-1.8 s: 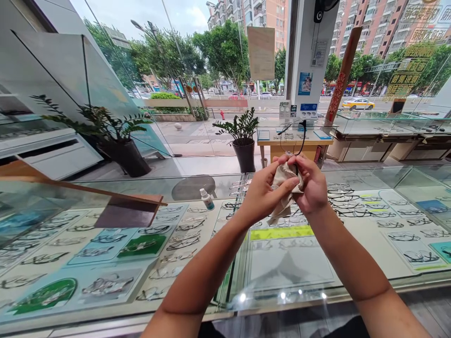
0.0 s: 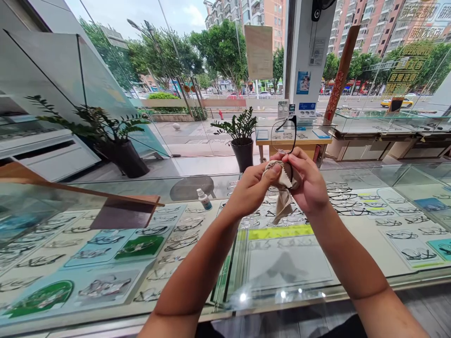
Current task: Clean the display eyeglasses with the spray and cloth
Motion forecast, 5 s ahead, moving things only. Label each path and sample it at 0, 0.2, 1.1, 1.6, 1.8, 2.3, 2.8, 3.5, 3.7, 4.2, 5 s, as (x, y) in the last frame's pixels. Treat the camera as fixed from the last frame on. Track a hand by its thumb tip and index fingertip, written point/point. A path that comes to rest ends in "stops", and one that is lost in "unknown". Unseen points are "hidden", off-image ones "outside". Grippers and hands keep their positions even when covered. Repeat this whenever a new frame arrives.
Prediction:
beige cleaning cloth: (283, 188) (285, 186) (265, 176) (274, 175) (269, 181) (274, 177) (275, 183) (274, 182) (272, 186) (277, 176) (283, 174)
black half-rim eyeglasses: (286, 154) (291, 153) (274, 169) (281, 171) (279, 173) (286, 174) (281, 178) (281, 178) (278, 182) (285, 170) (290, 158)
left hand: (285, 166)/(285, 181) (273, 160)/(280, 178) (281, 167)/(268, 162) (272, 164)/(269, 171) (283, 174)/(270, 165) (275, 172)/(271, 173) (266, 158)/(266, 173) (269, 174)/(268, 174) (279, 178)/(267, 170) (275, 164)/(274, 158) (282, 160)/(285, 167)
right hand: (286, 154)/(289, 160) (291, 149)/(295, 157) (270, 175)/(273, 177) (279, 177)/(283, 179) (277, 179)/(279, 183) (285, 181)/(288, 185) (275, 187)/(281, 190) (281, 184)/(283, 190) (278, 187)/(281, 194) (282, 174)/(285, 180) (289, 159)/(288, 163)

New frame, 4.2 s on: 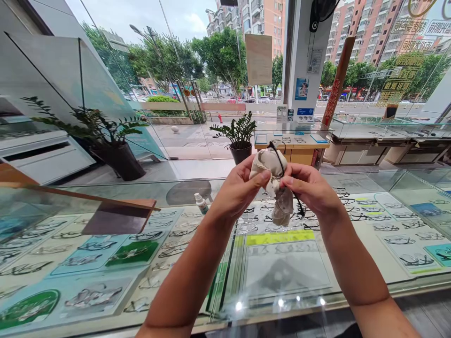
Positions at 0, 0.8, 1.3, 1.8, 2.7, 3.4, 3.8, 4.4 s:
beige cleaning cloth: (276, 182) (281, 179) (269, 190) (232, 168) (254, 185) (219, 178) (226, 174) (226, 172)
black half-rim eyeglasses: (283, 177) (289, 164) (278, 171) (286, 164) (278, 175) (269, 156) stops
left hand: (274, 170)/(272, 164) (281, 166)/(284, 173) (275, 162)/(270, 181) (248, 167)/(235, 161) (282, 191)/(270, 150) (255, 168)/(225, 142) (258, 168)/(234, 141) (255, 164)/(236, 143)
right hand: (280, 180)/(283, 186) (287, 165)/(287, 169) (276, 175)/(280, 180) (289, 164)/(290, 171) (290, 179)/(292, 192) (293, 177)/(308, 140) (296, 165)/(312, 141) (297, 162)/(304, 142)

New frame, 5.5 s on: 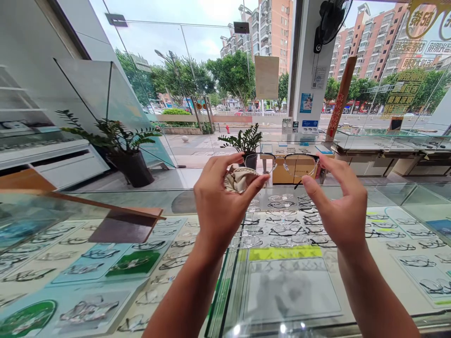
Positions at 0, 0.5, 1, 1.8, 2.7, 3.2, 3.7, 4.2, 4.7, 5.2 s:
beige cleaning cloth: (240, 179) (241, 182) (244, 184) (244, 184) (245, 185) (245, 185) (245, 188) (243, 185) (244, 182) (247, 180)
left hand: (268, 175)/(247, 157) (269, 177)/(245, 160) (271, 178)/(246, 158) (272, 178)/(246, 158) (273, 178)/(247, 161) (274, 180)/(248, 162) (277, 182)/(248, 164) (273, 177)/(248, 159) (270, 175)/(253, 155) (272, 173)/(251, 155)
right hand: (305, 176)/(310, 153) (304, 175)/(306, 156) (299, 176)/(303, 158) (299, 176)/(302, 158) (301, 174)/(304, 156) (301, 175)/(306, 157) (301, 175)/(305, 159) (300, 175)/(309, 158) (300, 176)/(319, 154) (298, 180)/(320, 153)

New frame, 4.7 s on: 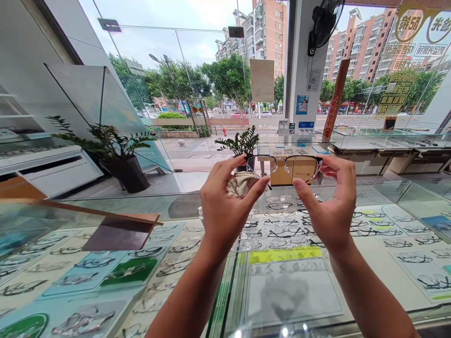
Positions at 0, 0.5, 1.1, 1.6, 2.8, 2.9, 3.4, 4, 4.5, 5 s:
black half-rim eyeglasses: (282, 166) (281, 167) (276, 168) (272, 170) (280, 166) (279, 162) (275, 166) (277, 170) stops
left hand: (267, 177)/(249, 158) (269, 175)/(247, 158) (270, 177)/(241, 160) (269, 177)/(240, 160) (271, 174)/(248, 154) (269, 172)/(244, 152) (263, 174)/(231, 152) (270, 181)/(231, 155) (271, 182)/(237, 156) (276, 182)/(236, 154)
right hand: (296, 177)/(314, 155) (294, 181)/(315, 154) (295, 177)/(305, 157) (290, 176)/(297, 160) (292, 182)/(313, 148) (291, 183)/(312, 148) (318, 167)/(310, 152) (321, 165)/(314, 159) (321, 163)/(316, 160) (320, 163)/(317, 162)

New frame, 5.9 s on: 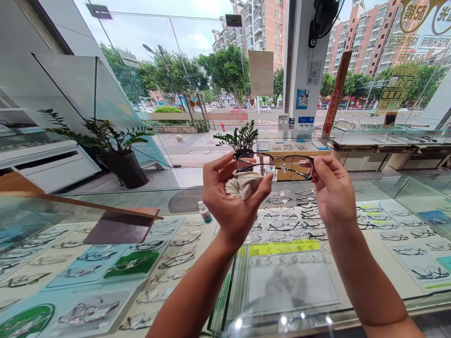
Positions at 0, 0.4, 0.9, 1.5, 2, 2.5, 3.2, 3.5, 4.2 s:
beige cleaning cloth: (242, 185) (244, 181) (247, 179) (248, 182) (247, 184) (247, 180) (249, 177) (247, 183) (247, 175)
left hand: (272, 174)/(236, 154) (271, 170)/(241, 154) (269, 170)/(248, 155) (271, 172)/(243, 157) (276, 174)/(238, 158) (273, 169)/(240, 155) (271, 167)/(247, 154) (274, 170)/(239, 154) (269, 166)/(243, 150)

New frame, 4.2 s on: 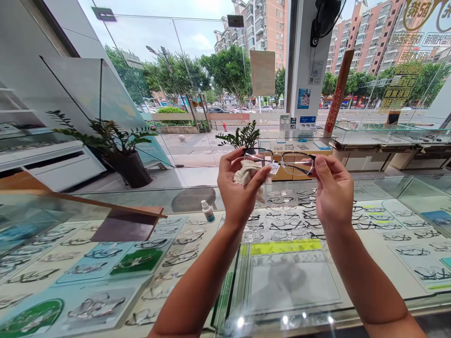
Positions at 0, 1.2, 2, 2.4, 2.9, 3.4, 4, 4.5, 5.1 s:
beige cleaning cloth: (249, 175) (266, 224) (253, 272) (254, 272) (254, 269) (255, 268) (254, 269) (253, 274) (254, 270)
black half-rim eyeglasses: (279, 162) (274, 188) (346, 219) (351, 226) (346, 218) (349, 219) (345, 221) stops
left hand: (271, 165)/(245, 150) (283, 178)/(276, 189) (268, 242)/(263, 246) (266, 242)/(262, 242) (266, 241)/(261, 240) (266, 242)/(261, 242) stops
right hand: (316, 155)/(310, 157) (276, 198)/(272, 196) (348, 218)/(345, 222) (362, 230)/(360, 236) (359, 224)/(355, 227) (363, 228)/(360, 232) (353, 211)/(351, 213) stops

